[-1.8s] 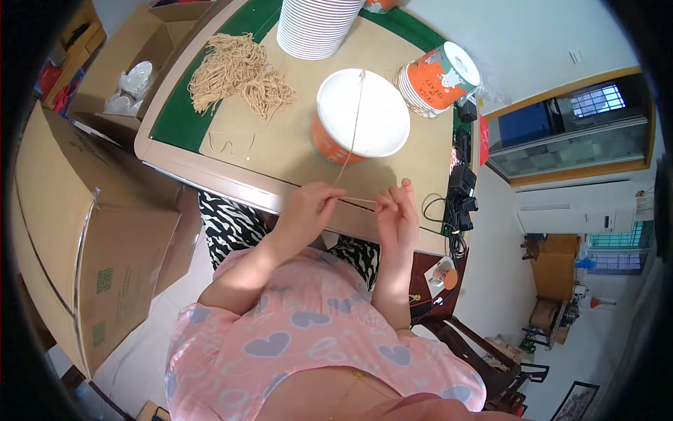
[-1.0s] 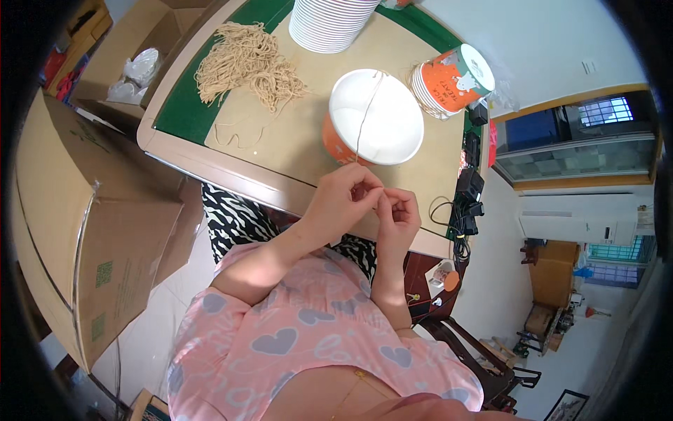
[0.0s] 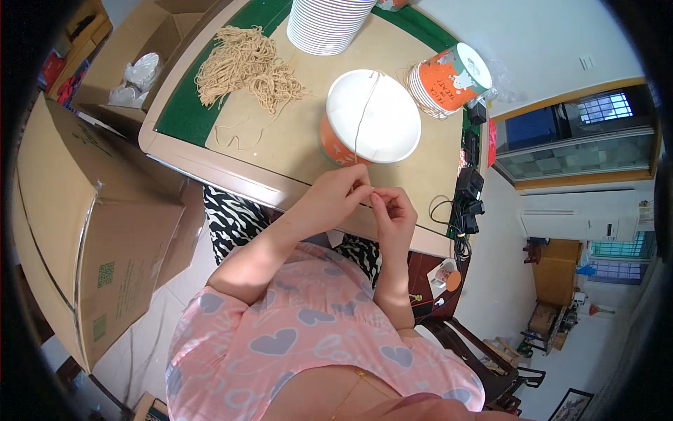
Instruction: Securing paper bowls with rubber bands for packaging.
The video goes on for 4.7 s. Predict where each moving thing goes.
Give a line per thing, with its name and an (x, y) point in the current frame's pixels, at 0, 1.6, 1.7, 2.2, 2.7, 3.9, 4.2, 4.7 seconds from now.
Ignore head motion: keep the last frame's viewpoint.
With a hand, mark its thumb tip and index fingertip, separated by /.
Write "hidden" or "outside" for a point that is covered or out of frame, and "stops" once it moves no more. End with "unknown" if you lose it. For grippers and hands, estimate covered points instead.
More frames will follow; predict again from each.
orange paper bucket with white interior: (370, 119) (370, 111) (370, 111) (371, 110) (369, 109) (357, 103) (363, 109) (357, 132)
tan twine strand: (359, 128) (367, 99) (368, 99) (368, 98) (368, 98) (350, 87) (356, 86) (343, 121)
left hand: (370, 189)/(361, 192) (372, 155)/(378, 149) (373, 151)/(379, 150) (373, 146)/(382, 146) (374, 148)/(379, 149) (388, 130)/(389, 124) (384, 128)/(388, 120) (370, 195)/(372, 181)
right hand: (373, 196)/(373, 192) (381, 165)/(377, 166) (382, 165)/(378, 165) (381, 164)/(377, 165) (381, 163)/(378, 165) (383, 154)/(383, 149) (385, 160)/(384, 152) (390, 174)/(385, 167)

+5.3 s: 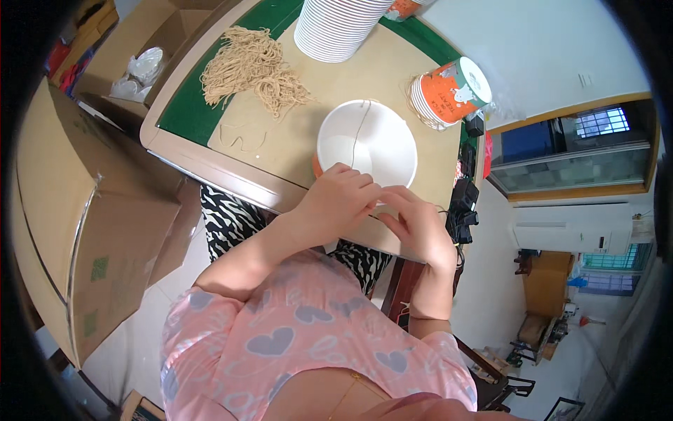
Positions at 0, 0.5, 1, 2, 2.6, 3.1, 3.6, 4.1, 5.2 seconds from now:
left hand: (369, 207)/(371, 201) (370, 208)/(370, 202) (373, 208)/(370, 204) (373, 207)/(374, 202) (374, 208)/(371, 203) (373, 208)/(372, 204) (372, 209)/(371, 204) (378, 210)/(378, 204) (388, 194)/(389, 189)
right hand: (387, 213)/(381, 196) (390, 214)/(388, 197) (400, 211)/(399, 203) (397, 211)/(379, 197) (415, 207)/(417, 200) (406, 197)/(387, 187) (406, 207)/(398, 201) (402, 195)/(406, 191) (396, 187)/(396, 187)

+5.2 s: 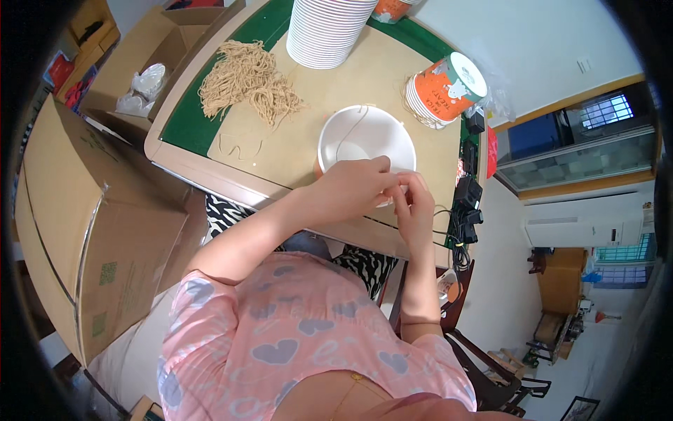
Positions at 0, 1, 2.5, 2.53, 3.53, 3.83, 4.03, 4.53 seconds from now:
orange paper bucket with white interior: (366, 149) (354, 148) stops
tan twine strand: (346, 136) (337, 135) (330, 138) stops
right hand: (391, 186)/(391, 187) (387, 197)/(389, 190) (388, 192)/(385, 191) (388, 192)/(385, 191) (382, 198)/(386, 194) (382, 195)/(386, 190) (381, 194)/(383, 189) (376, 194)/(380, 190)

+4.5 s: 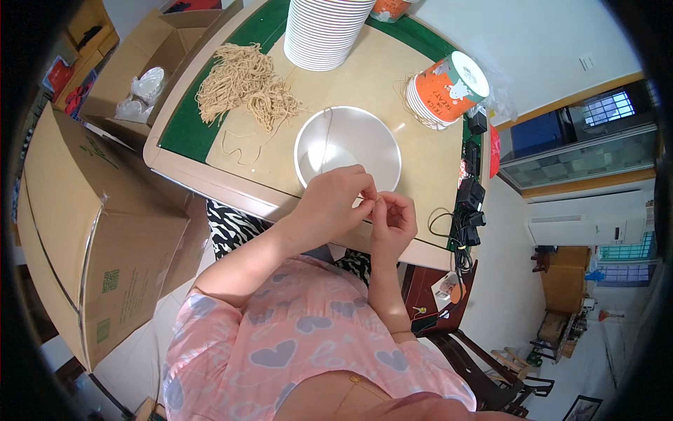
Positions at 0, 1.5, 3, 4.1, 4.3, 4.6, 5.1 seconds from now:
tan twine strand: (326, 143) (325, 142) (325, 141) (307, 151) (313, 147) (332, 139) (331, 142)
left hand: (372, 203)/(369, 197) (358, 188)/(359, 182) (365, 190)/(363, 186) (366, 186)/(363, 184) (365, 180)/(362, 179) (371, 187)/(369, 182) (402, 188)/(398, 183)
right hand: (376, 200)/(380, 196) (369, 198)/(373, 194) (369, 196)/(376, 190) (375, 195)/(377, 193) (377, 193)/(379, 191) (388, 191)/(393, 185) (393, 201)/(399, 200)

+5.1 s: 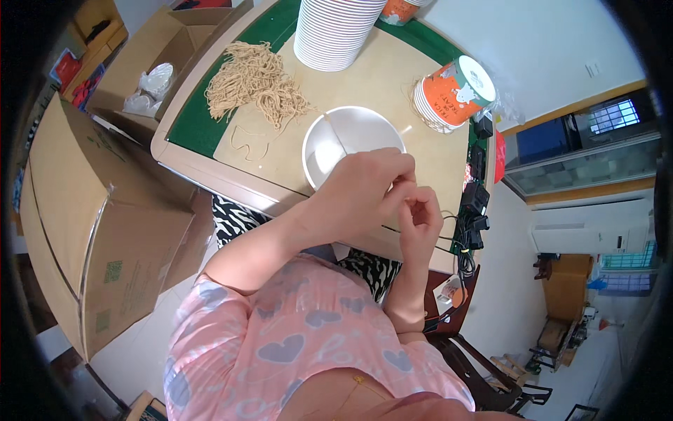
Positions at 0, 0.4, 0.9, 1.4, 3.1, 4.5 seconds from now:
orange paper bucket with white interior: (353, 147) (346, 147) (354, 152) (371, 168) (459, 86) (459, 86)
tan twine strand: (339, 140) (335, 139) (385, 114) (416, 184) hidden hidden
orange paper bucket with white interior: hidden hidden outside outside outside (363, 169)
left hand: (408, 186)/(404, 182) (421, 172)/(414, 168) (337, 93)/(334, 95) (327, 132)/(330, 142) (330, 158)/(329, 157) (305, 149)/(320, 145)
right hand: (398, 201)/(404, 199) (402, 203)/(413, 192) (409, 136)/(407, 137) (403, 149)/(401, 138) outside (379, 193)/(385, 179)

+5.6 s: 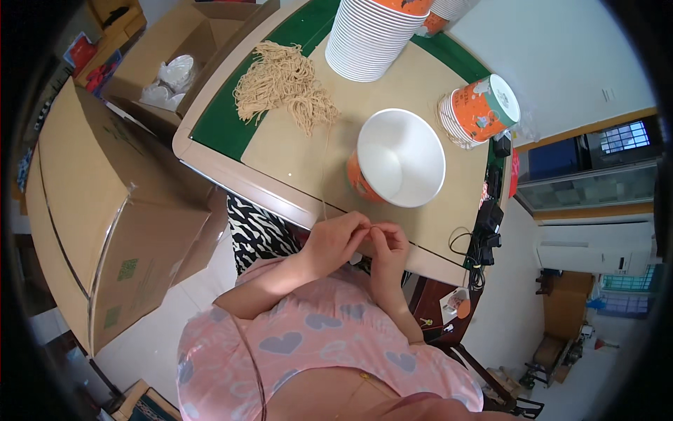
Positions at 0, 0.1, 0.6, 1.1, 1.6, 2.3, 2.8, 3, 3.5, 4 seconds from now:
orange paper bucket with white interior: (397, 158) (397, 158) (397, 158) (397, 158) (397, 158) (397, 158) (397, 158) (397, 158) (388, 147) (368, 139)
tan twine strand: (325, 205) (332, 207) (375, 224) (387, 220) (391, 224) (379, 226) (377, 227) (377, 227) (377, 195) (376, 190)
left hand: (363, 233)/(364, 226) (364, 233)/(366, 225) (307, 188)/(308, 181) (370, 185)/(383, 176) (391, 212)/(375, 230) (381, 224)/(374, 232) (377, 230)/(373, 230) (376, 232)/(373, 230) (386, 194)/(401, 190) (397, 205)/(406, 197)
right hand: (372, 231)/(372, 228) (376, 229)/(375, 227) (482, 236)/(479, 240) (412, 230)/(414, 232) (397, 230)/(400, 228) (385, 233)/(385, 227) (385, 234)/(385, 228) (382, 233)/(383, 230) (393, 209)/(395, 207) (397, 206)/(398, 205)

